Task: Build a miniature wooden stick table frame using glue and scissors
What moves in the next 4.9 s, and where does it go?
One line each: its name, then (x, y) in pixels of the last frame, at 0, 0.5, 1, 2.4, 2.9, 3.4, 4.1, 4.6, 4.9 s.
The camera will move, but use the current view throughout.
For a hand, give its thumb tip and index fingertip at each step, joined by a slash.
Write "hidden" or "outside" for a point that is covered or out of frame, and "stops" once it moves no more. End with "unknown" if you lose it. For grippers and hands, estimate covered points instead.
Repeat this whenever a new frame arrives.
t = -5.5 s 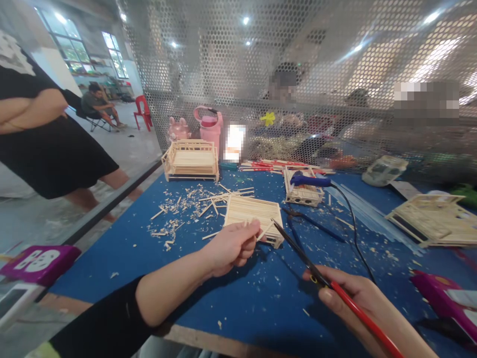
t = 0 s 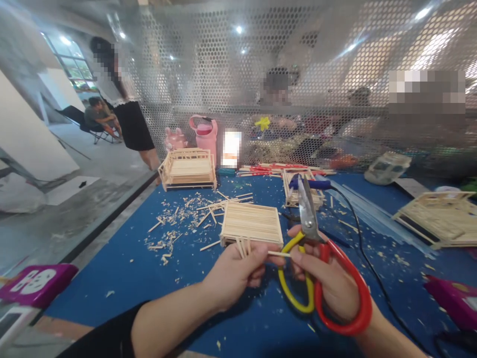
scissors with red and yellow handles: (317, 255) (307, 263) (319, 258) (312, 265) (327, 259) (299, 271) (295, 272) (295, 275) (292, 272)
small bunch of short wooden sticks: (250, 250) (258, 260) (254, 253) (242, 244) (243, 250) (248, 251) (240, 242) (242, 249) (246, 251)
left hand: (271, 245)/(280, 252) (280, 262)/(278, 290) (272, 260)/(273, 255) (261, 236)/(249, 267) (270, 250)/(273, 267) (275, 248)/(274, 270) (261, 235)/(260, 256) (263, 243)/(251, 269) (265, 246)/(250, 272)
right hand: (289, 252)/(287, 237) (279, 262)/(277, 247) (290, 250)/(291, 235) (290, 262)/(280, 247) (299, 252)/(291, 237) (272, 264)/(268, 256) (280, 289)/(263, 260) (275, 294)/(270, 270) (277, 277)/(281, 284)

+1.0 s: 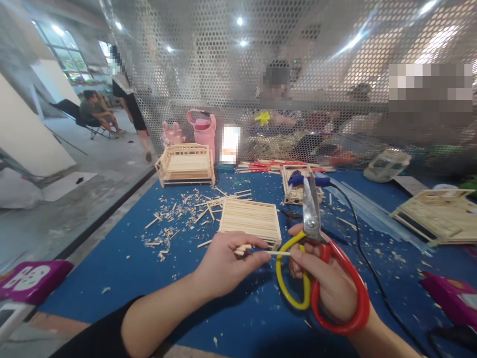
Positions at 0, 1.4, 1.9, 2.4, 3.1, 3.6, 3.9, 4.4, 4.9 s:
scissors with red and yellow handles: (317, 255) (311, 261) (326, 255) (297, 267) (293, 268) (293, 272) (290, 269) (302, 259) (297, 262)
small bunch of short wooden sticks: (252, 250) (239, 240) (241, 247) (246, 248) (238, 238) (240, 245) (244, 247) (244, 242) (245, 242)
left hand: (270, 257)/(271, 252) (259, 233)/(247, 263) (268, 246)/(271, 264) (273, 245)/(272, 267) (259, 231)/(258, 253) (261, 240)/(248, 265) (264, 242)/(247, 268) (264, 234)/(260, 244) (267, 236)/(261, 251)
right hand: (289, 247)/(289, 232) (288, 259)/(279, 244) (297, 249)/(289, 233) (271, 261)/(266, 252) (278, 285)/(261, 257) (272, 290)/(268, 266) (275, 273)/(279, 280) (273, 256)/(274, 246) (266, 262)/(270, 251)

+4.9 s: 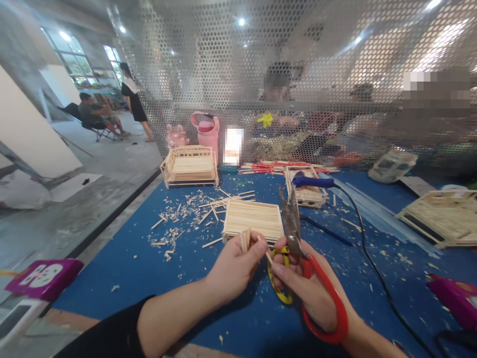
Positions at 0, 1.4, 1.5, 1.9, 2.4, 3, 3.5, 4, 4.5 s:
scissors with red and yellow handles: (301, 263) (311, 250) (311, 249) (313, 251) (300, 249) (301, 231) (300, 243) (299, 268) (305, 265)
small bunch of short wooden sticks: (249, 243) (247, 246) (249, 247) (232, 231) (235, 233) (244, 241) (257, 249) (251, 242) (257, 246)
left hand: (271, 237)/(265, 251) (261, 247)/(262, 259) (260, 245)/(262, 258) (253, 223)/(255, 233) (254, 224)/(253, 238) (257, 227)/(267, 248) (276, 253)/(273, 275) (269, 240)/(267, 264) (253, 219)/(261, 251)

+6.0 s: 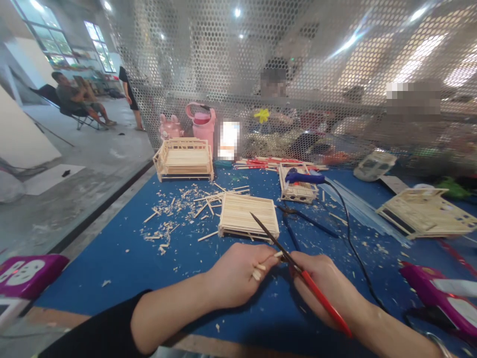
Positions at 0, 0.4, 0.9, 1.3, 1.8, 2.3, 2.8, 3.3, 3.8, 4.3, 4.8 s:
scissors with red and yellow handles: (298, 270) (311, 242) (273, 229) (311, 203) (297, 225) (299, 226) (298, 227) (304, 226) (305, 225) (304, 228) (308, 227)
small bunch of short wooden sticks: (261, 268) (246, 242) (250, 254) (250, 258) (255, 258) (257, 260) (258, 259) (257, 257) (258, 260) (259, 264) (258, 254)
left hand: (276, 258)/(276, 280) (266, 229)/(262, 233) (281, 269)/(264, 266) (269, 236)/(274, 256) (273, 251)/(279, 256) (281, 257)/(280, 266) (281, 259)/(286, 269) (280, 256)/(279, 265) (281, 258)/(286, 266) (283, 257)/(286, 267) (279, 251)/(278, 261)
right hand: (297, 278)/(300, 285) (296, 252)/(293, 249) (264, 248)/(261, 240) (279, 224)/(282, 217) (271, 240)/(275, 233) (271, 243)/(275, 235) (271, 250)/(277, 239) (277, 238)/(280, 233) (274, 240)/(281, 234) (274, 244)/(280, 235) (282, 234)/(282, 234)

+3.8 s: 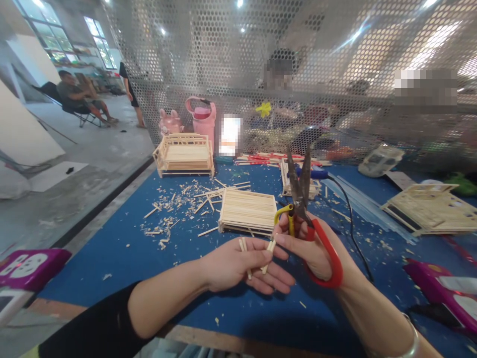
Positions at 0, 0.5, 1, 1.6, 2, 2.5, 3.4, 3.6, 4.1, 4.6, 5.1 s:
scissors with red and yellow handles: (305, 220) (303, 222) (308, 222) (310, 265) (313, 269) (315, 269) (316, 278) (317, 279) (321, 272) (322, 276) (310, 242)
small bunch of short wooden sticks: (256, 255) (258, 258) (256, 249) (251, 247) (260, 255) (259, 256) (267, 270) (267, 273) (265, 269) (261, 258) (246, 241)
left hand: (280, 252)/(285, 260) (282, 252)/(285, 262) (278, 245)/(277, 256) (283, 247)/(282, 257) (279, 257)/(287, 282) (276, 255)/(282, 286) (285, 273)/(299, 295) (283, 275)/(296, 298) (278, 268)/(287, 296) (295, 267)/(293, 276) (268, 228)/(264, 233)
right hand: (273, 234)/(280, 228) (273, 238)/(280, 230) (281, 229)/(282, 229) (296, 284)/(299, 274) (301, 274)/(300, 269) (316, 273)/(320, 282) (314, 281)/(309, 277) (315, 277)/(318, 285) (328, 285)/(333, 289) (323, 287)/(304, 271) (278, 248)/(285, 248)

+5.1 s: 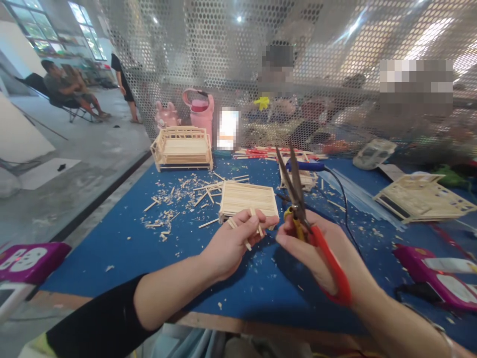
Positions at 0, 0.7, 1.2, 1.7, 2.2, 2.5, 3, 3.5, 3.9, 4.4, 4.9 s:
scissors with red and yellow handles: (307, 227) (287, 229) (311, 211) (323, 214) (317, 216) (312, 224) (320, 219) (317, 225) (323, 223) (329, 223) (316, 228)
small bunch of short wooden sticks: (247, 228) (249, 238) (245, 197) (285, 222) (266, 211) (267, 229) (260, 229) (264, 229) (262, 230) (263, 233) (267, 236)
left hand: (267, 215)/(263, 221) (273, 225)/(276, 222) (256, 208)/(244, 198) (292, 212)/(301, 224) (273, 197)/(267, 207) (279, 224)/(278, 225) (269, 221)/(260, 227) (279, 228)/(269, 232) (276, 226)/(265, 232) (271, 230)/(261, 227) (276, 231)/(266, 233)
right hand: (277, 234)/(284, 234) (256, 235)/(265, 231) (280, 223)/(291, 217) (288, 227)/(294, 220) (287, 219)/(287, 227) (274, 236)/(281, 235) (286, 227)/(287, 229) (276, 240)/(282, 229) (280, 235)/(286, 227) (282, 230)/(289, 221) (276, 236)/(285, 236)

